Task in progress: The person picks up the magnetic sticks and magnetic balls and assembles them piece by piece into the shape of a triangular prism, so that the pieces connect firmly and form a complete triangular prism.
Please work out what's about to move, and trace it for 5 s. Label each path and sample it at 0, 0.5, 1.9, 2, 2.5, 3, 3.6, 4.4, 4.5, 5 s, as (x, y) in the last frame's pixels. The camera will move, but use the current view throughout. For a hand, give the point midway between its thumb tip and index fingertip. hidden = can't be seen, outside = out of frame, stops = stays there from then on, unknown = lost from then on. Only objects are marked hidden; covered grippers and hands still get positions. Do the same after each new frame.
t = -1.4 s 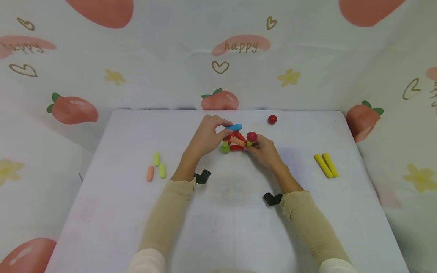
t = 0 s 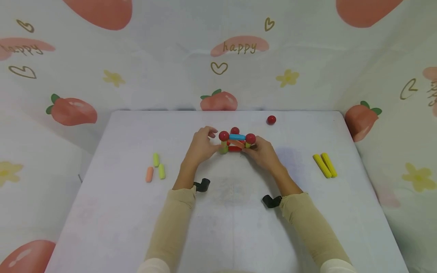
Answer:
magnetic stick and ball structure: (236, 143) (234, 144) (232, 140) (231, 138) (229, 134) stops
blue magnetic stick: (237, 137) (234, 139) (231, 127) (231, 124) (229, 120) stops
short lime green magnetic stick: (162, 172) (162, 172) (162, 172) (162, 172) (162, 172) (162, 168) (172, 168) (229, 145) stops
left hand: (220, 139) (221, 143) (211, 141) (201, 144) (163, 165) (165, 165) (170, 167) (229, 146) (230, 146) (217, 137)
right hand: (242, 148) (249, 145) (243, 137) (241, 137) (239, 134) (239, 134) (240, 133) (238, 132) (239, 132) (242, 130)

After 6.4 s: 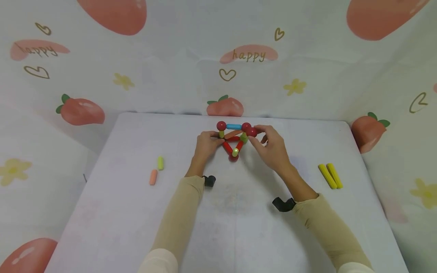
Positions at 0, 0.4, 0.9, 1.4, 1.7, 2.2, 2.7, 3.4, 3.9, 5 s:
short lime green magnetic stick: (236, 152) (235, 153) (235, 154) (247, 144) (247, 139) (248, 139) (248, 139) (248, 139) (248, 140) hidden
red magnetic ball: (252, 132) (237, 145) (238, 147) (251, 137) (251, 132) (252, 132) (252, 132) (252, 132) (251, 132) hidden
long yellow magnetic stick: (328, 176) (328, 176) (328, 176) (328, 176) (328, 176) (328, 176) (321, 173) (313, 170) (277, 140) (235, 136)
left hand: (220, 138) (220, 137) (219, 137) (220, 145) (223, 146) stops
right hand: (250, 133) (236, 147) (236, 155) (244, 151) (245, 146) (265, 146) (309, 161) (314, 172) (276, 141) (234, 139)

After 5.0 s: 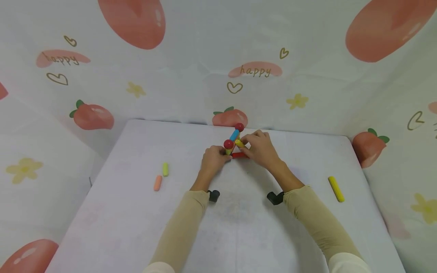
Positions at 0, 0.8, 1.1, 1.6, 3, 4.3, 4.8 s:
magnetic stick and ball structure: (236, 146) (239, 145) (241, 145) stops
short lime green magnetic stick: (165, 169) (165, 169) (165, 169) (165, 169) (183, 147) (244, 142) (243, 143)
left hand: (227, 156) (227, 156) (227, 155) (225, 152) (182, 146) (247, 144) (239, 143)
right hand: (239, 147) (243, 142) (249, 153) stops

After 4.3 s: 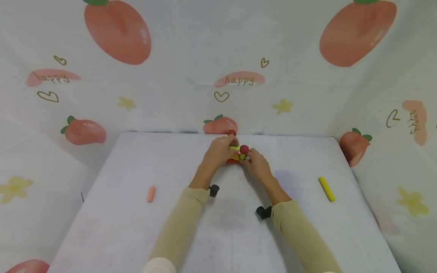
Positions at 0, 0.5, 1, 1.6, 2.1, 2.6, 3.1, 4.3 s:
blue magnetic stick: hidden (229, 139) (226, 141) (230, 143) (233, 142) (238, 144) stops
short lime green magnetic stick: (242, 156) (242, 156) (242, 157) (232, 167) (230, 167) (222, 159) stops
red magnetic ball: (244, 149) (244, 149) (244, 149) (232, 160) (230, 160) (220, 152) stops
long yellow magnetic stick: (235, 157) (233, 156) (233, 156) (227, 162) (227, 158) stops
short lime green magnetic stick: (234, 148) (233, 149) (232, 149) (225, 152) (225, 150) (227, 144) stops
long yellow magnetic stick: (326, 189) (326, 189) (326, 189) (326, 189) (326, 189) (326, 189) (326, 189) (273, 150)
left hand: (236, 149) (229, 148) (221, 148) (218, 157) (228, 168) (223, 164) stops
right hand: (240, 160) (240, 160) (239, 160) (235, 168) (242, 156) (245, 163) (291, 167) (271, 151)

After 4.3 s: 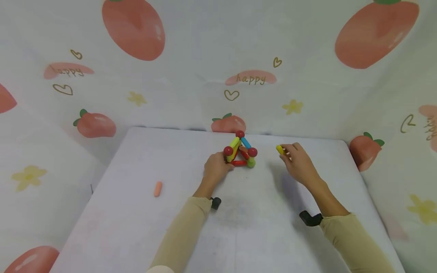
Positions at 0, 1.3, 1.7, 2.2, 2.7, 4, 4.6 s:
long yellow magnetic stick: (282, 151) (236, 155) (237, 155) (241, 156) (244, 157) stops
short peach magnetic stick: (158, 189) (158, 189) (158, 189) (158, 189) (158, 189) (178, 177) (231, 146)
left hand: (229, 164) (229, 164) (228, 165) (229, 164) (228, 162) (179, 168) (229, 147)
right hand: (280, 152) (237, 156) (236, 156) (245, 152) (246, 160) (250, 162) (250, 162)

